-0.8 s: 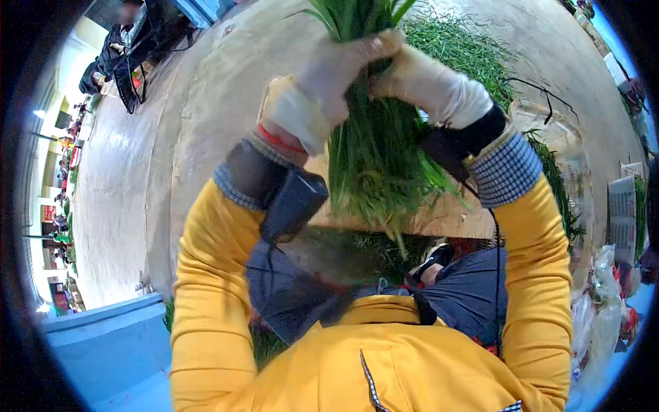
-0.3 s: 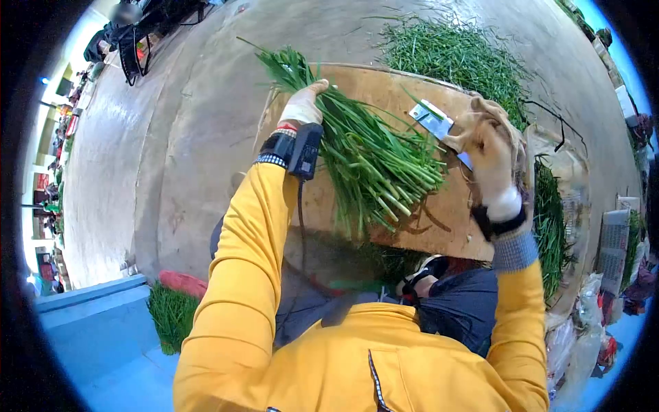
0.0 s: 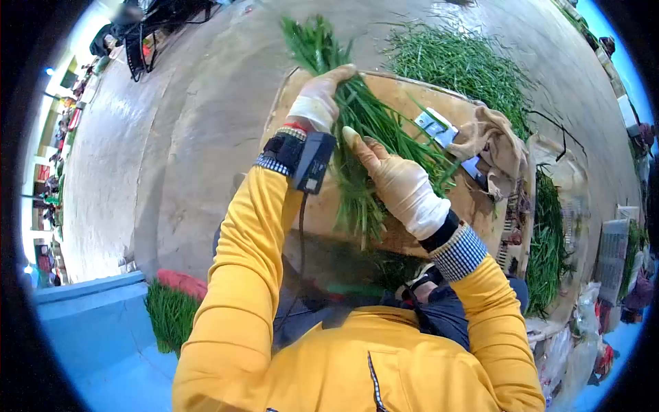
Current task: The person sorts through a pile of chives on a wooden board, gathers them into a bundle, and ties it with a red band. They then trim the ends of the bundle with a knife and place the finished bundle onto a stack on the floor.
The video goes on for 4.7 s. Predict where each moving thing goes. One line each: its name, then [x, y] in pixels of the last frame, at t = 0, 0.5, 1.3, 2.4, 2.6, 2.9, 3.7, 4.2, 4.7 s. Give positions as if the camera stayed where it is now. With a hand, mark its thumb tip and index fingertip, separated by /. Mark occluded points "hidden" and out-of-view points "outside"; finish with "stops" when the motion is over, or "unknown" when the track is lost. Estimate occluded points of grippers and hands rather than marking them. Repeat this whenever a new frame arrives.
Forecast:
bundle of green chives: [366, 129] [366, 125] [346, 118] [336, 95] [316, 90] [343, 103] [313, 131] [311, 149] [324, 131]
left hand: [346, 65]/[350, 69] [322, 34]/[334, 35] [308, 42]/[313, 51] [305, 12]/[309, 15] [289, 7]/[297, 10] [330, 38]/[344, 32] [215, 82]/[238, 64] [236, 77]/[256, 68] [259, 59]/[280, 48]
right hand: [377, 163]/[359, 132] [471, 286]/[464, 273] [396, 255]/[387, 251] [452, 246]/[450, 234] [476, 211]/[478, 189] [422, 173]/[434, 135] [461, 281]/[452, 269] [427, 261]/[427, 246] [420, 231]/[406, 204]

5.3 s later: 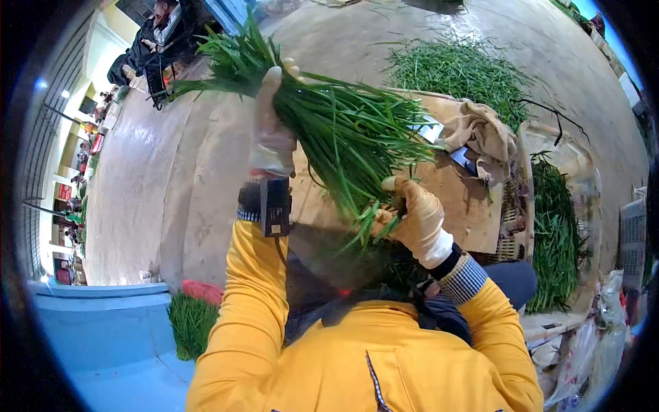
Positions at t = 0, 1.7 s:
bundle of green chives: [321, 122] [324, 106]
left hand: [269, 71]/[286, 61] [274, 47]/[283, 48]
right hand: [379, 215]/[390, 186] [402, 166]/[394, 157]

